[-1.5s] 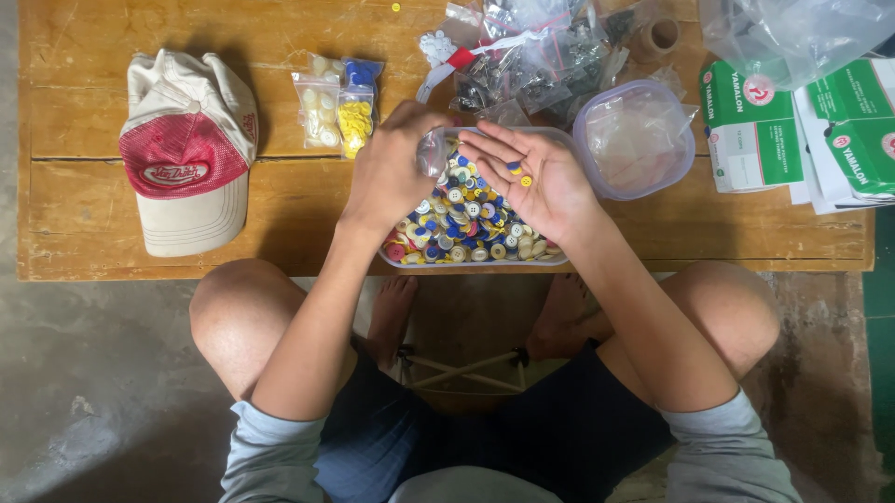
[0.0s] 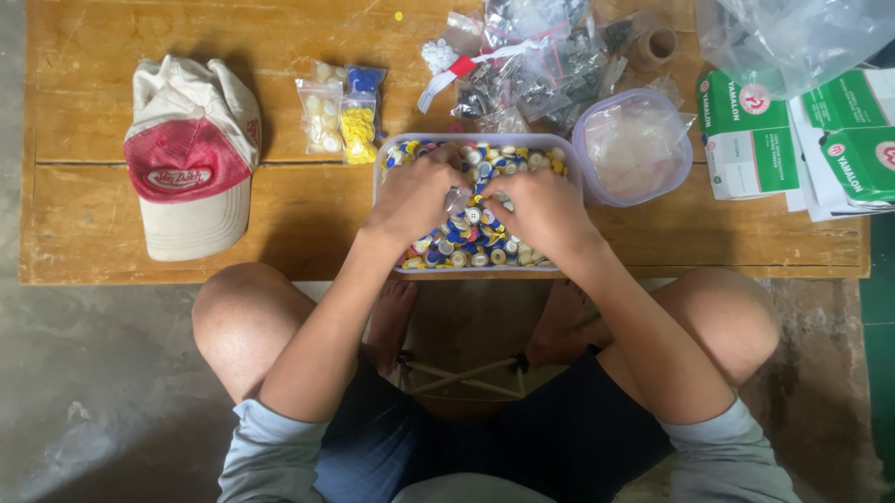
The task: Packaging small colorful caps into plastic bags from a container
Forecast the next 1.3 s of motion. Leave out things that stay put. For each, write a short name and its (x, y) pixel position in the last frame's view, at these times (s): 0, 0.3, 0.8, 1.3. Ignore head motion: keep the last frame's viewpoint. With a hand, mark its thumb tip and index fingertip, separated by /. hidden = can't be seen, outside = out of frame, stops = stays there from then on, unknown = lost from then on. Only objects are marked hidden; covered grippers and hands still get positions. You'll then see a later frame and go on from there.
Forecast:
small clear plastic bag: (456, 200) (456, 198) (450, 178) (455, 178)
few small yellow caps: hidden hidden (486, 193) (506, 202)
left hand: (437, 204)/(470, 194) (437, 212)/(467, 195) (451, 186)/(469, 177) (476, 174)/(492, 164)
right hand: (497, 201)/(485, 196) (486, 204)/(480, 195) (477, 189)/(478, 183) (490, 171)/(479, 172)

